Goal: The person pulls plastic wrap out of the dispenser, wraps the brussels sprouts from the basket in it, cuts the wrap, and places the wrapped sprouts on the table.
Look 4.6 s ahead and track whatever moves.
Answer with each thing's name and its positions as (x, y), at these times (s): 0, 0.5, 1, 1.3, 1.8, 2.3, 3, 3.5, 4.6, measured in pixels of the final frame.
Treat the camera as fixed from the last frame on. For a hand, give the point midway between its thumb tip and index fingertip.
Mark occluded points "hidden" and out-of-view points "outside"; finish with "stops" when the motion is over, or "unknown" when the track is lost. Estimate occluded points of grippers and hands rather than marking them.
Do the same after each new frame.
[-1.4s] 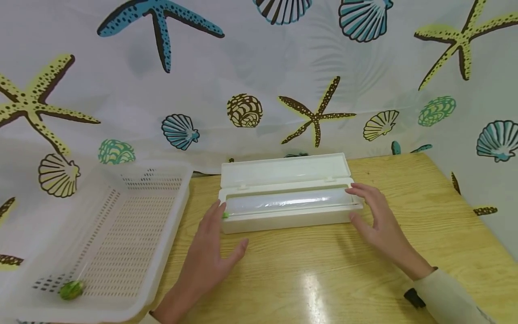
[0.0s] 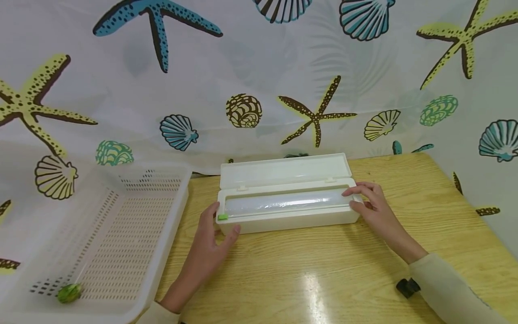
right hand: (325, 194) (325, 195) (327, 192) (327, 192) (324, 193) (324, 190) (324, 187) (323, 185) (318, 186)

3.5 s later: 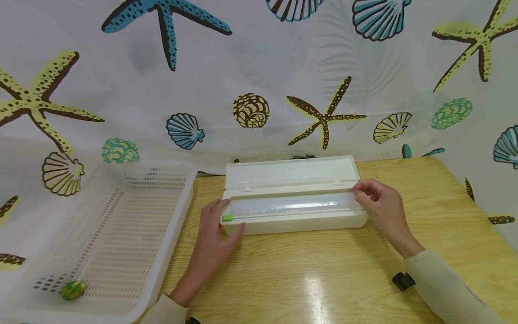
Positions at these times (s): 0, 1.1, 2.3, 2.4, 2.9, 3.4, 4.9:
left hand: (227, 207) (231, 207) (233, 207) (233, 207) (232, 206) (228, 203) (226, 193)

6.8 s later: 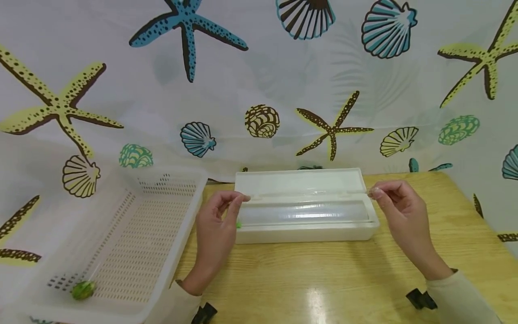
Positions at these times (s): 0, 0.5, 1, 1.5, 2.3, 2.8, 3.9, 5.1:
clear plastic wrap sheet: (307, 204) (308, 204) (309, 206) (309, 206) (312, 205) (312, 205) (311, 217) (313, 236)
left hand: (231, 194) (231, 193) (229, 195) (229, 196) (227, 196) (225, 200) (220, 211) (220, 258)
right hand: (351, 188) (355, 190) (357, 194) (359, 190) (367, 190) (372, 191) (381, 204) (391, 231)

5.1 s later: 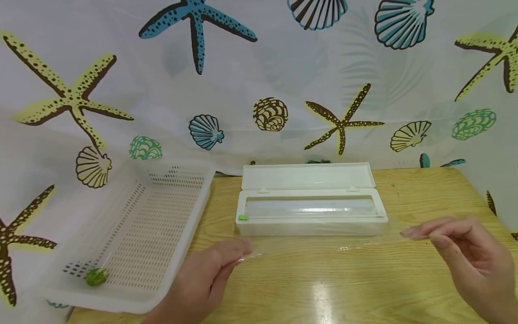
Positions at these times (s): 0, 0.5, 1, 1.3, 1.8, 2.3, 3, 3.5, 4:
clear plastic wrap sheet: (321, 230) (322, 239) (323, 250) (323, 252) (321, 260) (321, 264) (325, 266) (324, 266) (320, 267)
left hand: (228, 249) (230, 261) (242, 273) (242, 278) (233, 295) (235, 306) (245, 301) (245, 307) (239, 296)
right hand: (400, 227) (399, 238) (398, 246) (397, 256) (386, 285) (378, 299) (378, 305) (380, 305) (378, 310)

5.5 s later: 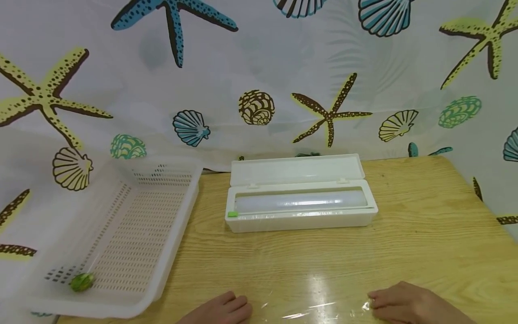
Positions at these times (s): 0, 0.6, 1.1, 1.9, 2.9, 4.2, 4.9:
left hand: (235, 316) (231, 321) (230, 295) (190, 234) (120, 210) (94, 241) unknown
right hand: (351, 305) (363, 316) (362, 278) (355, 221) (347, 197) (343, 198) (342, 200)

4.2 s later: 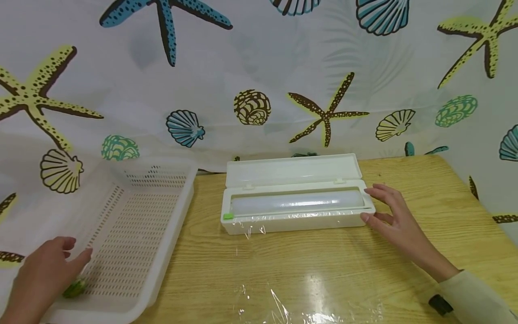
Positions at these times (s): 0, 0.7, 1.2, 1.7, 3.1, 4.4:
green brussels sprout: (74, 288) (74, 288) (81, 274) (87, 264) (114, 228) (195, 244)

